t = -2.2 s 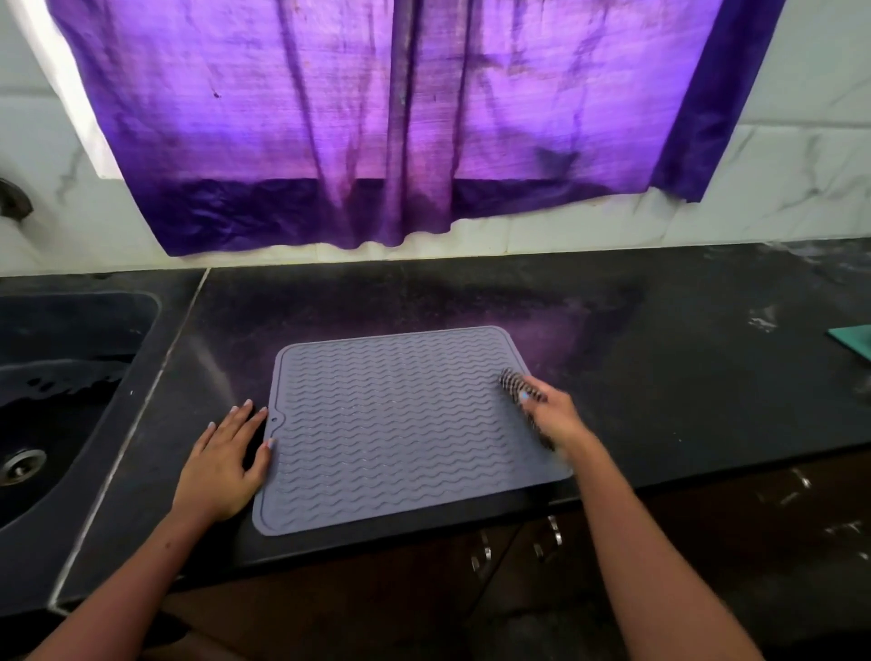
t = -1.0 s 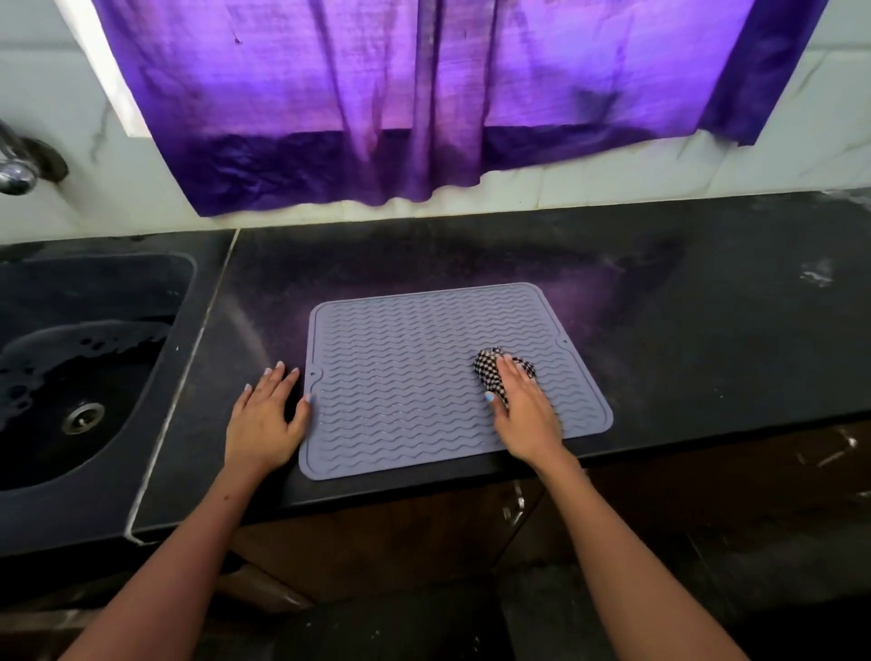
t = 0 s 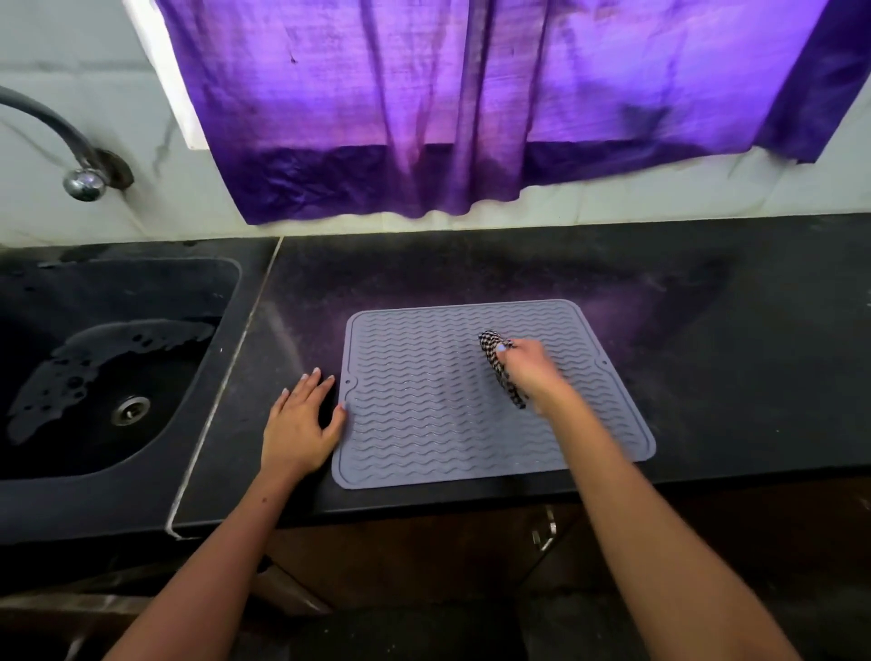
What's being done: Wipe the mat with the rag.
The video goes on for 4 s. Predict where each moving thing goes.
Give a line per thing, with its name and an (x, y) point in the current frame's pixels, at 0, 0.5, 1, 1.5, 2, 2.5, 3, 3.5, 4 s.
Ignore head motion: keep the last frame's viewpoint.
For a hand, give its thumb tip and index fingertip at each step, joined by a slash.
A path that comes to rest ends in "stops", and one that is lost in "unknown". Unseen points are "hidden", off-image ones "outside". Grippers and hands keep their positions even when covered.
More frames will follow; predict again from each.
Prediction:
black-and-white checkered rag: (499, 365) (451, 381) (415, 390) (383, 391) (383, 391) (357, 429) (417, 402) (494, 349) (489, 382)
left hand: (343, 404)/(330, 377) (343, 403)/(330, 377) (341, 402)/(328, 376) (334, 398)/(327, 372) (329, 401)/(328, 372) (305, 406)/(312, 375) (341, 400)/(322, 371) stops
right hand: (495, 347)/(498, 349) (443, 405)/(444, 368) (397, 426)/(410, 371) (372, 413)/(380, 365) (381, 378)/(376, 360) (343, 469)/(331, 416) (403, 436)/(407, 385) (486, 369)/(498, 326) (493, 379)/(488, 355)

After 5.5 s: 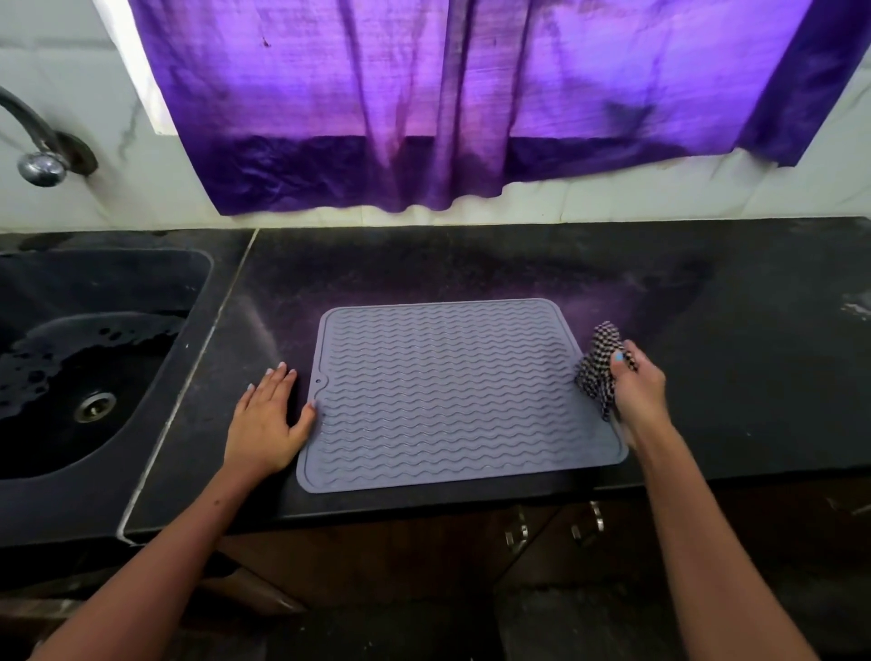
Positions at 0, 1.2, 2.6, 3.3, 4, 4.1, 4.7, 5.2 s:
black-and-white checkered rag: (602, 368) (571, 348) (499, 314) (475, 319) (430, 327) (424, 321) (375, 332) (349, 342)
left hand: (314, 400)/(291, 371) (312, 396)/(290, 360) (312, 393)/(293, 359) stops
right hand: (613, 359)/(619, 345) (560, 326)/(554, 332) (496, 321)/(500, 311) (463, 333)/(467, 308) (415, 338)/(423, 313) (416, 301)/(412, 307) (359, 345)/(365, 319) (340, 368)/(339, 324)

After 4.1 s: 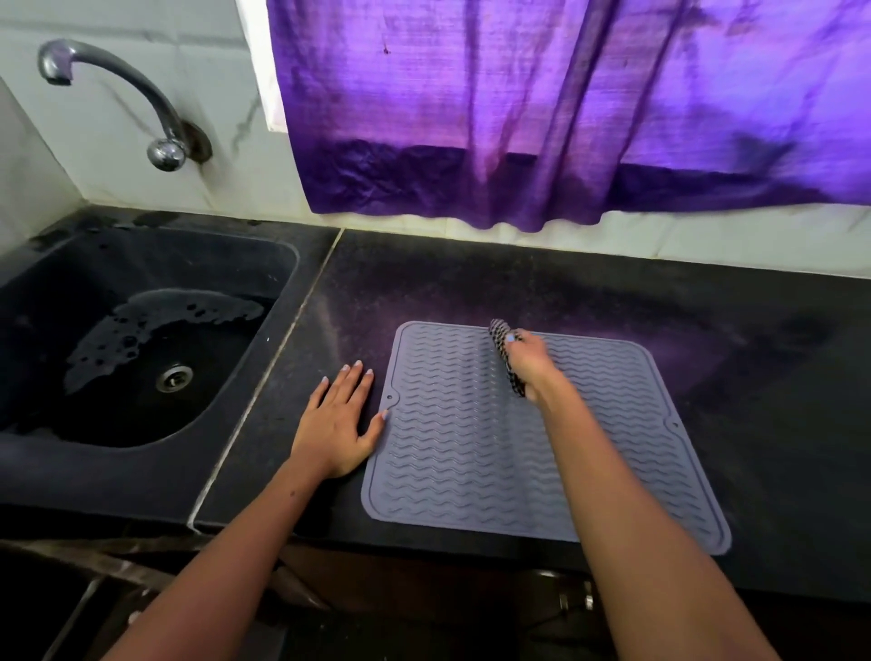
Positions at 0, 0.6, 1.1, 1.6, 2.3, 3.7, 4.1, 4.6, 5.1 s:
black-and-white checkered rag: (505, 352) (452, 354) (425, 361) (408, 372) (431, 369) (525, 353) (505, 389) (547, 399) (602, 375)
right hand: (500, 330)/(494, 334) (435, 367)/(442, 339) (412, 387)/(417, 341) (410, 391)/(413, 345) (433, 392)/(436, 340) (518, 369)/(529, 334) (487, 409)/(495, 367) (524, 422)/(541, 377) (603, 379)/(618, 350)

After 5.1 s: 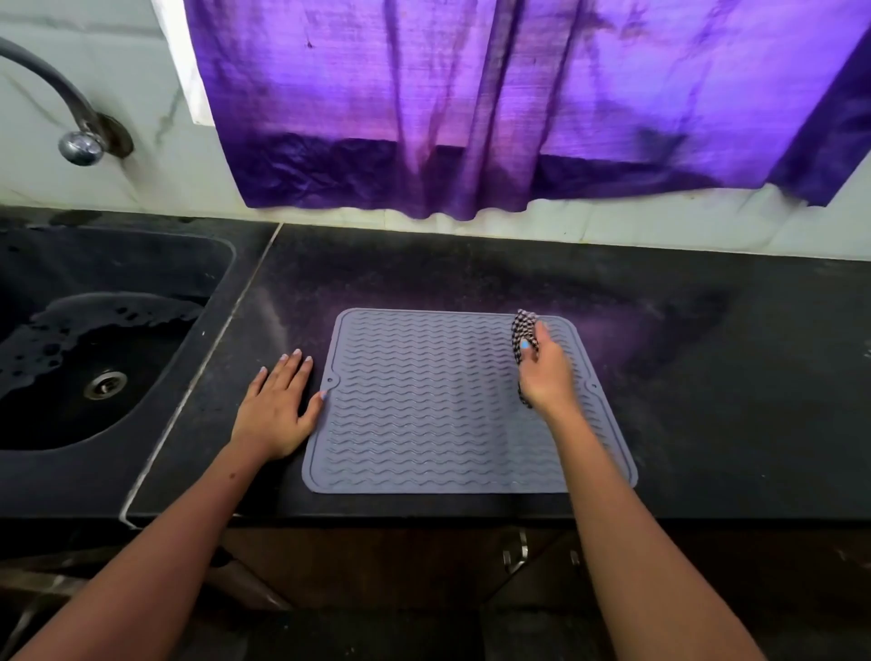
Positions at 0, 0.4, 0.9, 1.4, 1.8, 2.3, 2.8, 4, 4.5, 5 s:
black-and-white checkered rag: (525, 343) (516, 373) (551, 383) (597, 357) (577, 389) (580, 406) (569, 392) (449, 406) (422, 413) (395, 402)
right hand: (525, 347)/(539, 320) (504, 394)/(507, 353) (533, 398)/(547, 363) (603, 354)/(609, 336) (554, 403)/(566, 366) (558, 426)/(578, 387) (569, 390)/(578, 367) (442, 410)/(437, 381) (397, 442)/(401, 388) (370, 423)/(379, 374)

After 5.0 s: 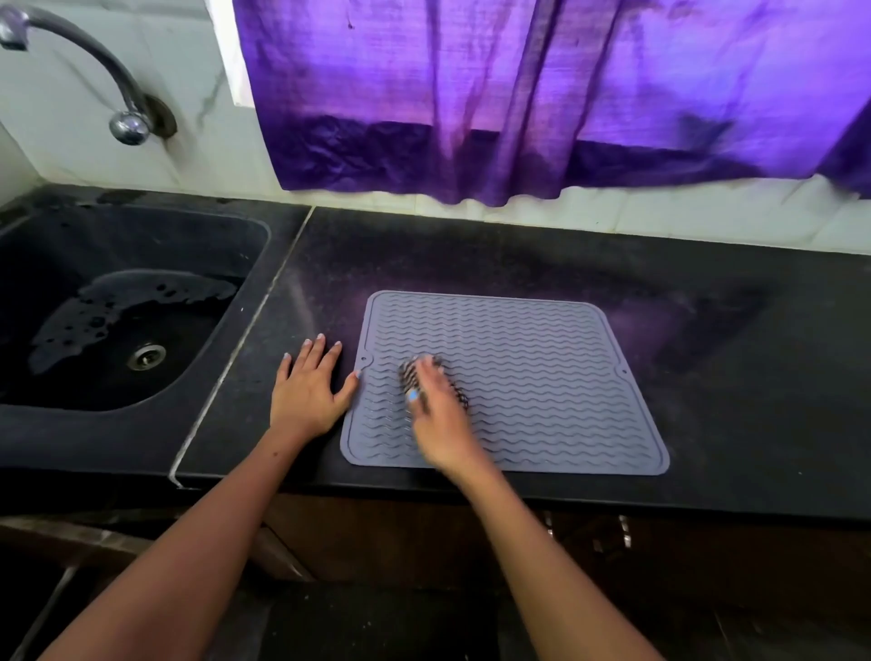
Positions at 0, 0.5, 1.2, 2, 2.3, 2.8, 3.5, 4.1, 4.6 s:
black-and-white checkered rag: (429, 382) (434, 373) (397, 369) (433, 318) (432, 355) (450, 353) (492, 349) (529, 331) (518, 354)
right hand: (404, 400)/(414, 353) (431, 356)/(421, 338) (397, 349)/(387, 333) (433, 316)/(436, 292) (406, 376)/(434, 338) (453, 372)/(456, 330) (493, 368)/(499, 330) (528, 350)/(544, 317) (523, 360)/(522, 339)

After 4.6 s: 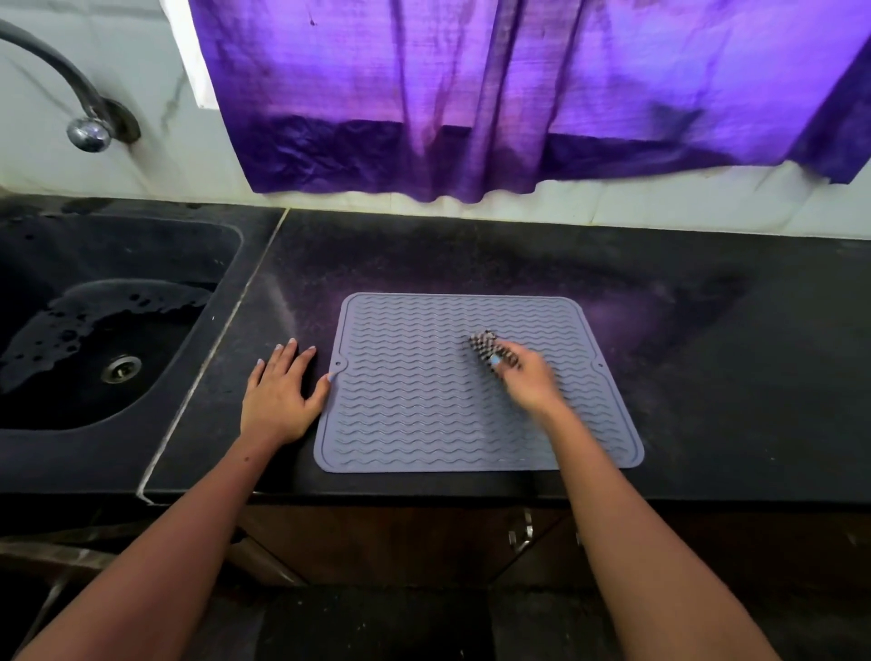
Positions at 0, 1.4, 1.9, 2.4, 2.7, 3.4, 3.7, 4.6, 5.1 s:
black-and-white checkered rag: (493, 352) (568, 357) (584, 391) (527, 387) (519, 387) (449, 385) (421, 381) (353, 407) (352, 369)
right hand: (497, 358)/(496, 337) (571, 367)/(573, 346) (572, 412)/(584, 374) (520, 404)/(532, 364) (512, 402)/(518, 367) (437, 410)/(442, 368) (406, 407)/(420, 358) (331, 450)/(341, 385) (339, 394)/(343, 345)

